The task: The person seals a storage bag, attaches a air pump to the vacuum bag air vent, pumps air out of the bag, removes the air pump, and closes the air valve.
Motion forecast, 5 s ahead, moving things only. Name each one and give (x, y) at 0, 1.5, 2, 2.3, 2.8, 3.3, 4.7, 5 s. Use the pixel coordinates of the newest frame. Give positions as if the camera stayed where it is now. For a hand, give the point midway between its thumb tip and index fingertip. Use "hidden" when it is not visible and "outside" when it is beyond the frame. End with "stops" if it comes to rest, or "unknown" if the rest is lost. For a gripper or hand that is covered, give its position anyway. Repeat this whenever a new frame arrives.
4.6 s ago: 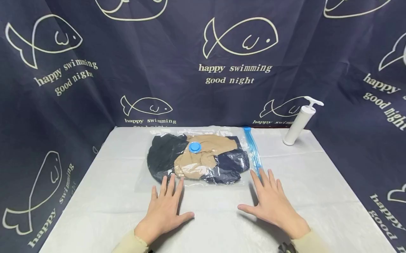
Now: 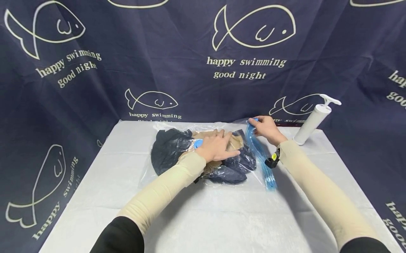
blue zipper slider clip: (255, 120) (253, 130) (254, 132) (253, 134) (253, 137) (253, 133) (255, 126) (254, 126)
left hand: (239, 141) (250, 130) (251, 130) (250, 132) (250, 130) (251, 132) (253, 126) (253, 125)
right hand: (254, 121) (253, 133) (256, 135) (255, 139) (256, 143) (258, 139) (256, 133) (254, 133)

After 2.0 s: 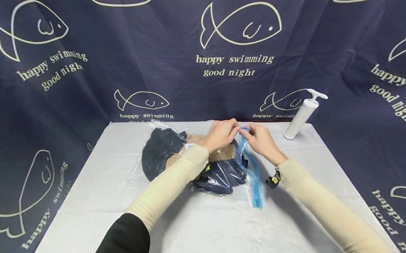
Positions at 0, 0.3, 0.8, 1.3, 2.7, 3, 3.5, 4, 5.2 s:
left hand: (242, 127) (241, 129) (241, 127) (242, 129) (244, 123) (244, 122) (241, 121) (237, 120) (229, 121)

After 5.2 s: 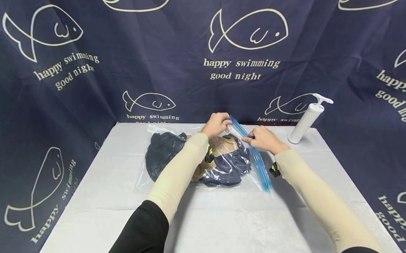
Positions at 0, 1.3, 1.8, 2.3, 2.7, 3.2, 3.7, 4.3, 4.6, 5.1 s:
blue zipper slider clip: (250, 137) (259, 151) (256, 147) (257, 151) (259, 152) (257, 156) (261, 162) (266, 177) (265, 178) (263, 180)
left hand: (234, 123) (230, 120) (230, 122) (230, 122) (227, 120) (230, 119) (229, 118) (223, 116) (229, 116) (235, 120)
right hand: (253, 141) (260, 155) (258, 149) (260, 154) (260, 157) (260, 161) (264, 167) (269, 182) stops

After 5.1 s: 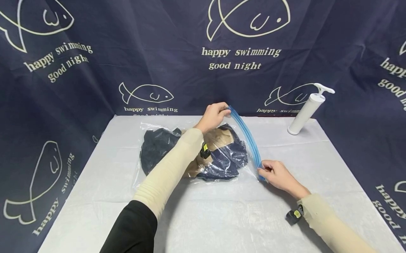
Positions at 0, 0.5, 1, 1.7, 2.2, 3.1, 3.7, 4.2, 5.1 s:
clear vacuum bag with clothes: (195, 151) (196, 151) (195, 153) (195, 153) (195, 153) (203, 152) stops
left hand: (234, 112) (230, 109) (191, 129) (165, 159) (172, 163) (184, 159) stops
right hand: (267, 172) (267, 166) (262, 158) (207, 144) (190, 145) (200, 143) (203, 145) (203, 145) (201, 147)

